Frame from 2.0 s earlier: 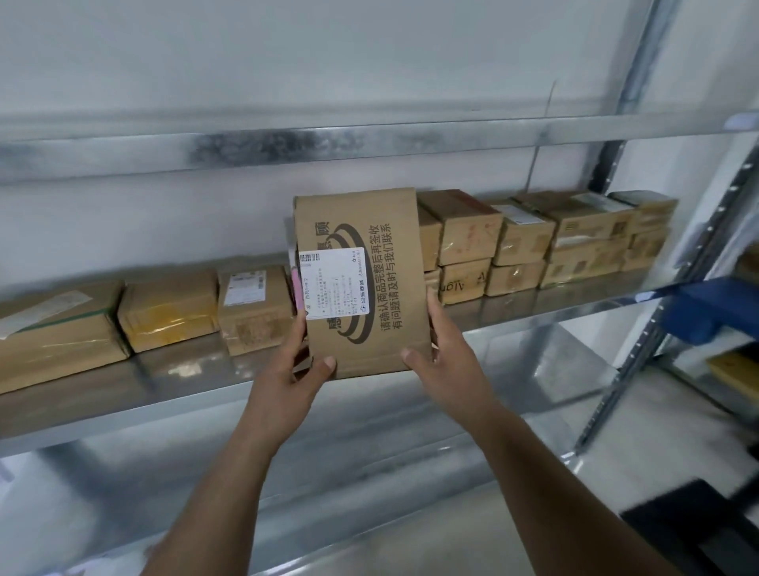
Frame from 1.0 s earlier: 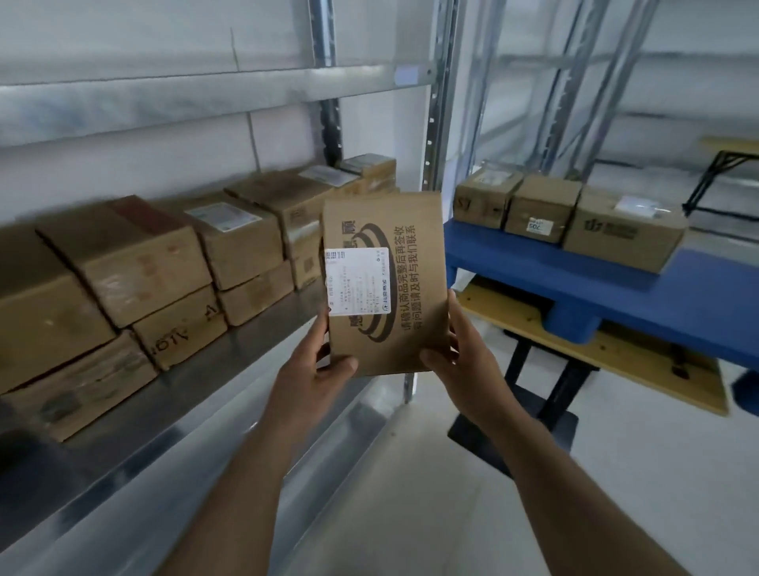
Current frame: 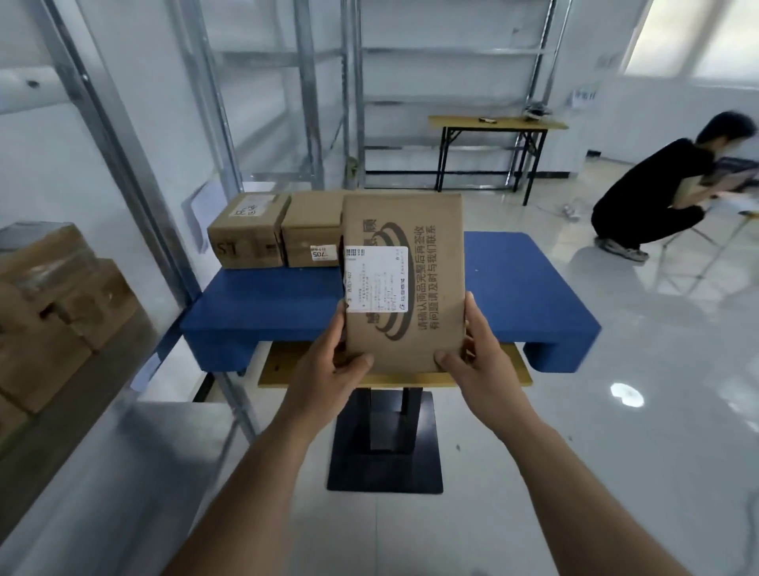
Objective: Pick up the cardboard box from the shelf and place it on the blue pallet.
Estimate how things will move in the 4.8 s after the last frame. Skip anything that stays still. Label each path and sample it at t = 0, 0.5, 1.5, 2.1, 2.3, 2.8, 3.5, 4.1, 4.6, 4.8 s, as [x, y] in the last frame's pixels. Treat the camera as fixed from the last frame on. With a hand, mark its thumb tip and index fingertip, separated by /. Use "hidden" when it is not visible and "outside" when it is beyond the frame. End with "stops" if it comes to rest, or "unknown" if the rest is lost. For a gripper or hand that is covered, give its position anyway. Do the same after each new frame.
brown box with black swirl print and orange tape: [403, 283] [500, 234] [483, 237] [475, 231] stops
left hand: [372, 353]/[349, 294] [493, 271]/[470, 232] [474, 230]/[448, 211] [467, 225]/[448, 215] [466, 224]/[449, 206] [444, 286]/[417, 270] [278, 380]/[225, 362] outside unknown
right hand: [437, 349]/[459, 284] [539, 271]/[559, 228] [511, 232]/[523, 222] [501, 226]/[507, 218] [507, 219]/[517, 206] [467, 272]/[459, 258] [304, 354]/[296, 347] outside unknown

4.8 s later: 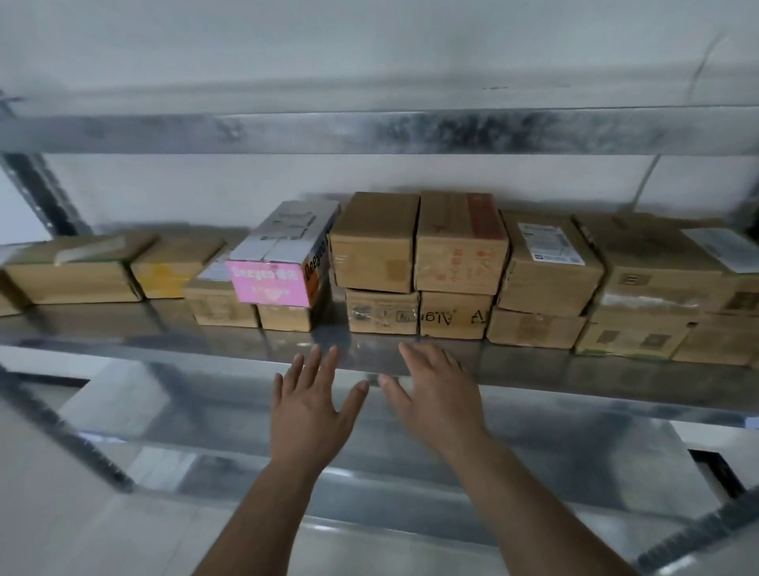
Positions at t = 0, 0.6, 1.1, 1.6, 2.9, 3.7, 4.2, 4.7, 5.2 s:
white and pink box: [282, 252] [264, 242] [272, 243] [232, 303] outside hidden hidden hidden hidden
left hand: [361, 383]/[329, 339] [247, 250]/[238, 235] [244, 272]/[250, 258] [195, 383]/[187, 331] outside unknown
right hand: [380, 372]/[400, 335] [289, 249]/[300, 276] [289, 267]/[305, 256] [253, 375]/[276, 325] unknown

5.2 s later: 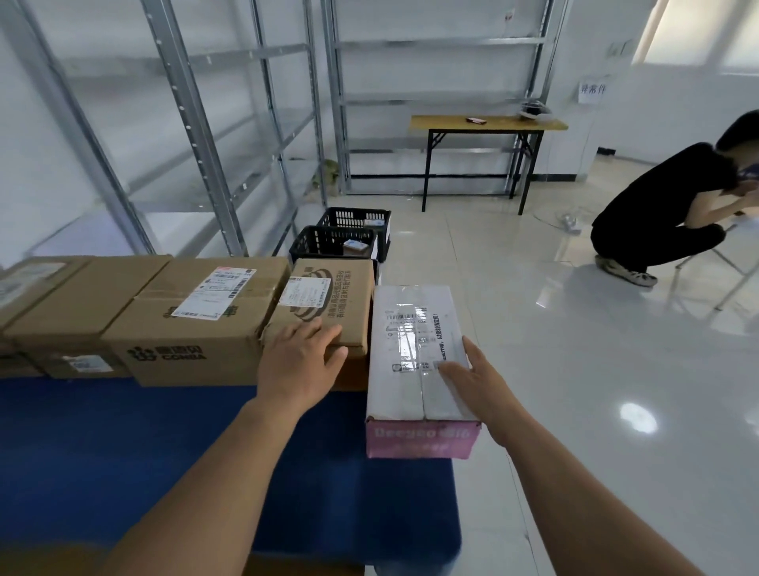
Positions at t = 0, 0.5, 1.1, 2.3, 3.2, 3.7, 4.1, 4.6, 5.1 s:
white and pink box: [419, 368] [410, 358] [402, 349] [395, 338] stops
left hand: [344, 343]/[337, 317] [336, 342]/[329, 318] [331, 345]/[327, 316] [291, 400]/[265, 357] outside unknown
right hand: [441, 365]/[441, 347] [429, 351]/[429, 335] [423, 343]/[422, 334] [357, 369]/[363, 335] outside unknown

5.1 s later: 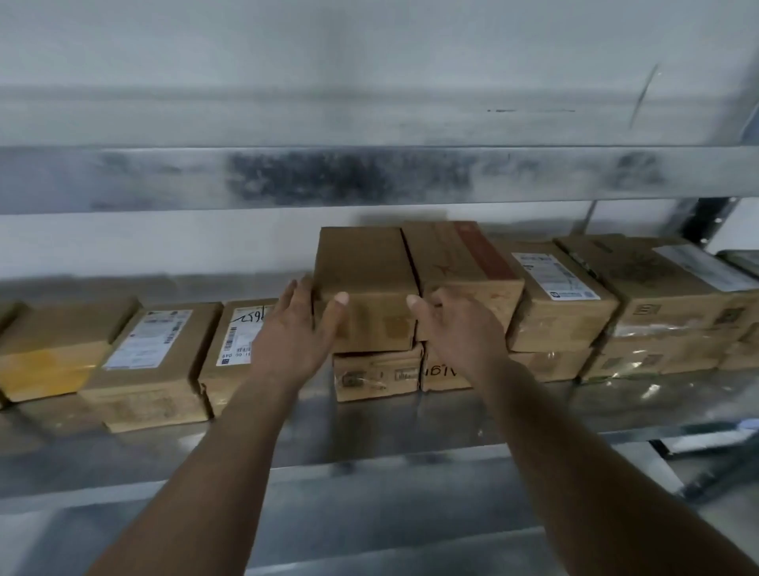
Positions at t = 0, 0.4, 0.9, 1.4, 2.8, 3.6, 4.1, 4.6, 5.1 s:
plain brown cardboard box: [365, 286] [360, 286] [372, 311] [586, 391] outside outside outside stops
left hand: [342, 294]/[308, 272] [326, 284]/[320, 275] [332, 389]/[319, 332] [520, 484]/[499, 403] outside outside outside outside [659, 457]/[605, 401]
right hand: [412, 295]/[428, 310] [403, 288]/[413, 314] [424, 371]/[443, 311] [637, 493]/[663, 413] outside outside outside outside [740, 473]/[727, 439]

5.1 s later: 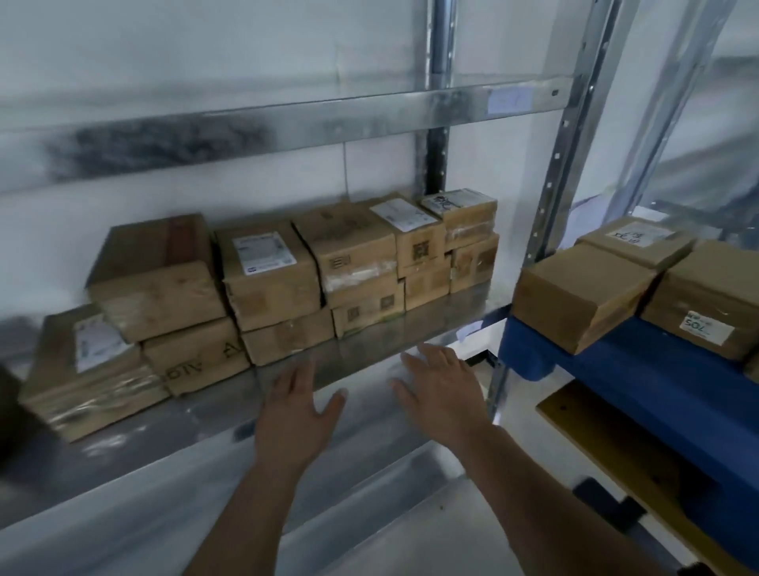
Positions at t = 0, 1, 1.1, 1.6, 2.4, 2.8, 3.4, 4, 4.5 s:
brown Happy Shopping box with red stripe: [157, 276] [190, 277] [190, 280] [151, 282] [301, 304] [492, 328] [683, 367] [670, 365] [661, 348]
left hand: [341, 384]/[308, 351] [101, 257]/[89, 256] [105, 263]/[93, 263] [74, 324]/[56, 284] [240, 397]/[210, 325] [461, 414]/[442, 340] [649, 389]/[634, 337] [635, 331]/[629, 307] [613, 306]/[614, 294]
right hand: [391, 376]/[402, 351] [182, 241]/[209, 258] [183, 244]/[201, 265] [151, 286]/[169, 249] [335, 376]/[356, 313] [570, 432]/[586, 367] [758, 455]/outside [711, 383]/[743, 379] [690, 354]/[718, 351]

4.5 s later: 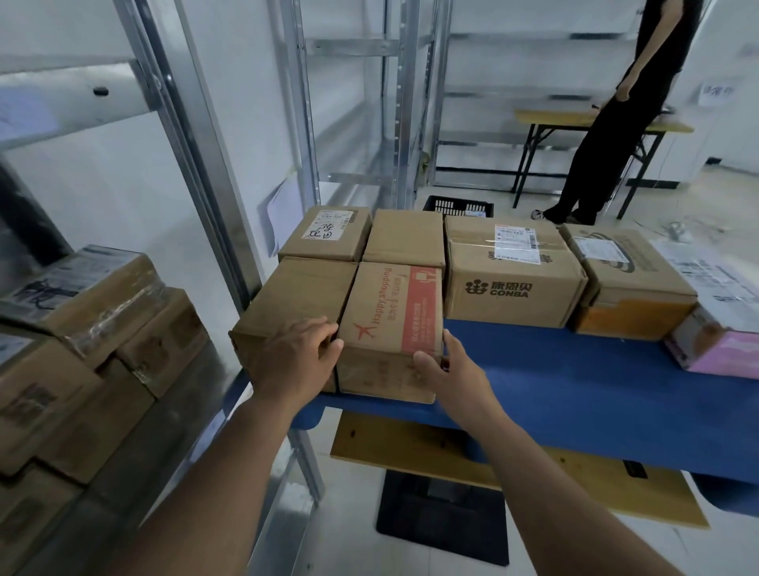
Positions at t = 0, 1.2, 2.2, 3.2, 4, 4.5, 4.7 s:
left hand: [338, 332]/[333, 314] [285, 552]/[256, 494] unknown
right hand: [415, 349]/[428, 328] [378, 497]/[366, 452] outside outside outside outside outside/[386, 517]

